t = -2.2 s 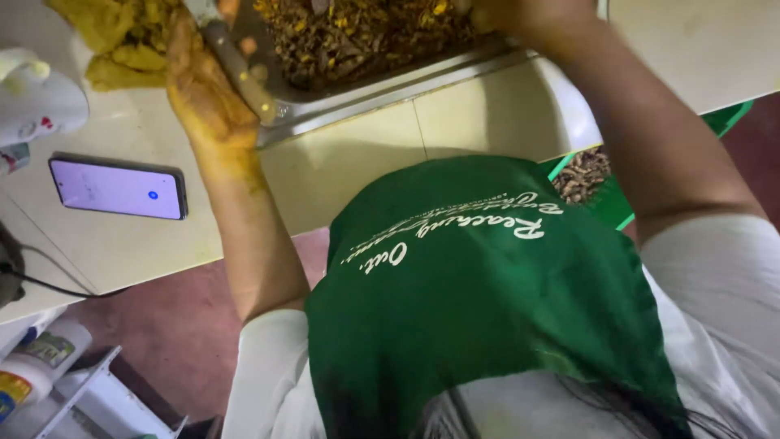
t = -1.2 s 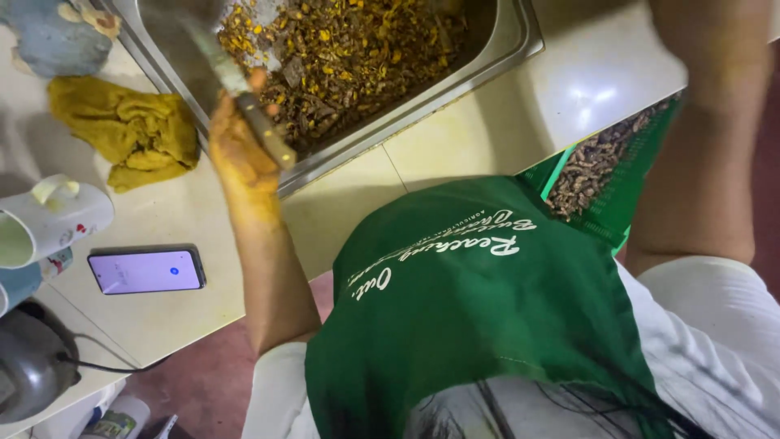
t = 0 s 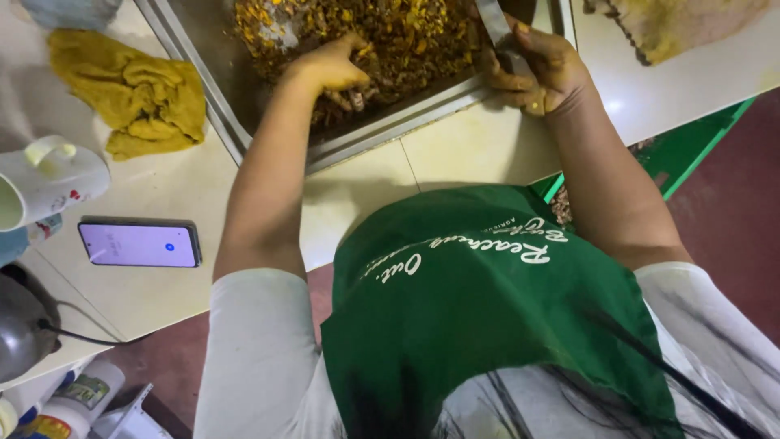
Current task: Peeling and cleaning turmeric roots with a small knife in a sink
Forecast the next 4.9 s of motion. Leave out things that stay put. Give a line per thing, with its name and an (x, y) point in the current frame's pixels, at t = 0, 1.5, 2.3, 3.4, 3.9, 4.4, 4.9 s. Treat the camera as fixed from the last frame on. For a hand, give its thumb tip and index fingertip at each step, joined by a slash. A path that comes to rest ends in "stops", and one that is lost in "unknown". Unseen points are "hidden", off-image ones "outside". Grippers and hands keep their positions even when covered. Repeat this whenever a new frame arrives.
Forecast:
small knife: (502, 39) (506, 33) (481, 30) (392, 76) (388, 62) (393, 83) (425, 24)
turmeric root: hidden hidden (345, 22) (377, 80) (388, 82) (398, 66) (422, 81)
left hand: (362, 84)/(366, 51) (328, 28)/(313, 12) (346, 27)/outside (394, 77)/(395, 63) (396, 91)/(400, 75) (394, 80)/(390, 48) (415, 96)/(417, 66)
right hand: (518, 39)/(489, 30) (529, 23)/(484, 23) (503, 8)/(474, 71) (406, 99)/(400, 42) (405, 88)/(396, 66) (415, 105)/(413, 36) (434, 34)/(427, 18)

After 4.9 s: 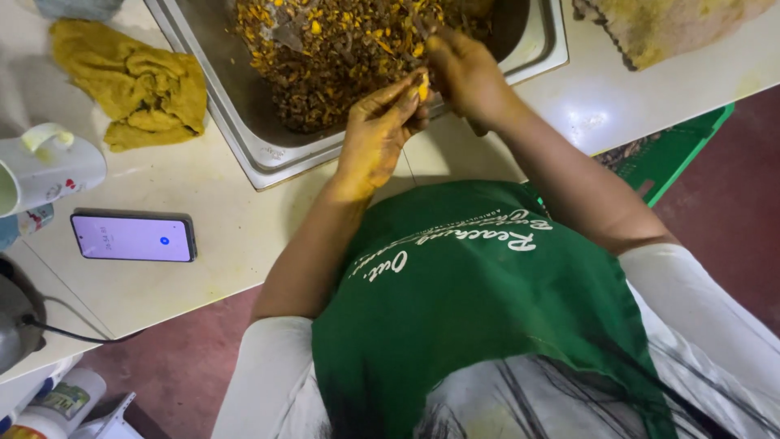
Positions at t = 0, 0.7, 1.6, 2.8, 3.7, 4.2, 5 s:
small knife: (425, 34) (407, 100) (416, 81) (435, 94) (451, 81) (463, 43) (447, 84)
turmeric root: (422, 88) (402, 73) (406, 82) (430, 72) (445, 71) (451, 77) (433, 58)
left hand: (415, 101)/(417, 74) (391, 91)/(393, 66) (406, 91)/(409, 67) (430, 86)/(430, 61) (449, 88)/(439, 63) (453, 93)/(442, 69) (423, 72)/(423, 45)
right hand: (434, 43)/(427, 29) (423, 124)/(424, 61) (437, 105)/(431, 56) (458, 123)/(453, 63) (478, 105)/(465, 47) (460, 32)/(458, 60) (469, 106)/(462, 43)

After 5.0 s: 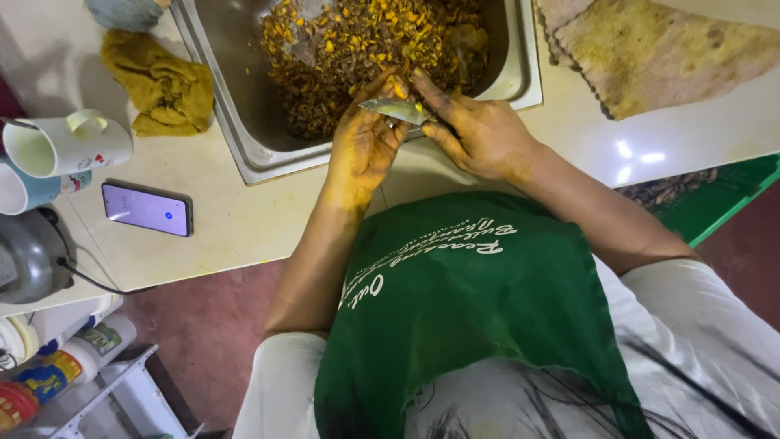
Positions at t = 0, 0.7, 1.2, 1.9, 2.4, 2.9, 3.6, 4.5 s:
small knife: (405, 112) (418, 66) (410, 111) (404, 114) (430, 68) (405, 118) (417, 61) (412, 71)
turmeric root: (397, 88) (425, 106) (408, 88) (404, 92) (442, 124) (406, 94) (435, 129) (430, 122)
left hand: (383, 100)/(392, 75) (418, 110)/(420, 93) (401, 107)/(404, 72) (398, 108)/(398, 77) (432, 128)/(433, 106) (395, 105)/(399, 72) (422, 125)/(427, 108) (421, 124)/(425, 99)
right hand: (426, 135)/(419, 78) (435, 93)/(433, 97) (429, 136)/(422, 80) (429, 138)/(422, 80) (444, 84)/(434, 74) (428, 141)/(419, 85) (433, 90)/(431, 56) (434, 98)/(428, 59)

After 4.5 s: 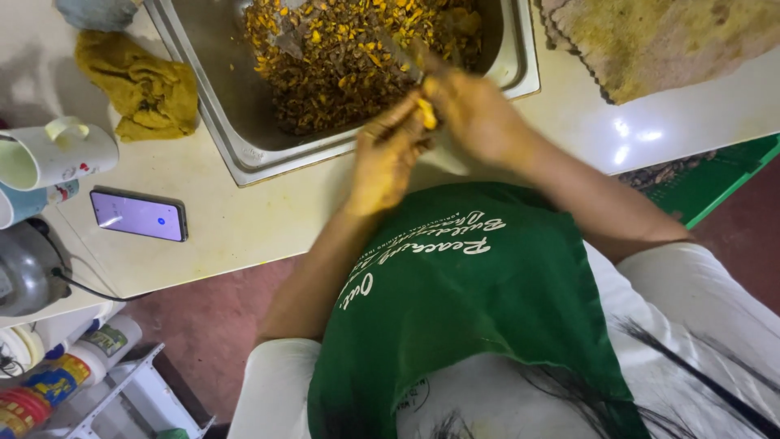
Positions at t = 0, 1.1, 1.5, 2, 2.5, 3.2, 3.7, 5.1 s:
small knife: (405, 61) (397, 107) (407, 75) (390, 94) (396, 93) (410, 69) (395, 87) (398, 92)
turmeric root: (425, 113) (401, 89) (416, 107) (403, 98) (396, 82) (399, 84) (403, 81) (388, 63)
left hand: (417, 116)/(419, 90) (395, 102)/(391, 76) (407, 112)/(406, 88) (400, 108)/(403, 97) (393, 101)/(391, 79) (390, 95)/(387, 80) (394, 98)/(383, 98) (385, 74)/(388, 47)
right hand: (429, 90)/(421, 47) (420, 127)/(409, 71) (428, 100)/(413, 54) (414, 116)/(401, 72) (422, 110)/(412, 56) (433, 92)/(417, 98) (420, 119)/(408, 72) (425, 121)/(414, 59)

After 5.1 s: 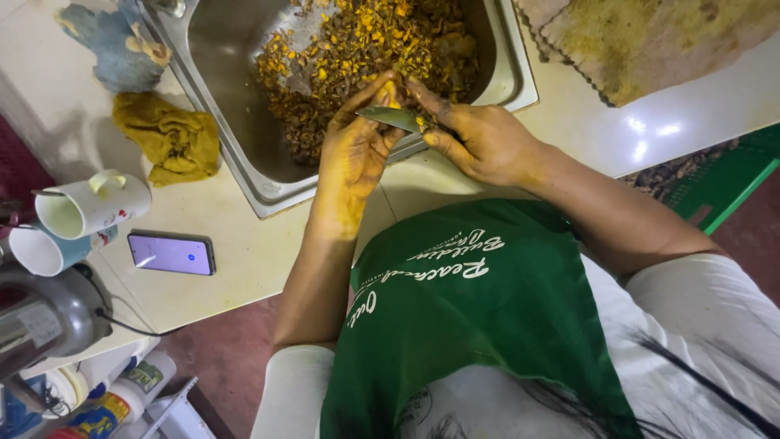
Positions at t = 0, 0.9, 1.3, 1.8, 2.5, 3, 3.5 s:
small knife: (400, 118) (384, 108) (398, 80) (397, 103) (404, 97) (397, 121) (402, 106)
left hand: (386, 103)/(387, 78) (387, 108)/(382, 84) (397, 106)/(403, 89) (402, 108)/(400, 81) (392, 108)/(391, 87) (392, 108)/(396, 80) (392, 108)/(391, 84)
right hand: (428, 142)/(412, 87) (406, 133)/(397, 81) (421, 90)/(414, 42) (421, 126)/(411, 69) (432, 119)/(418, 74) (427, 142)/(416, 87) (430, 125)/(414, 78)

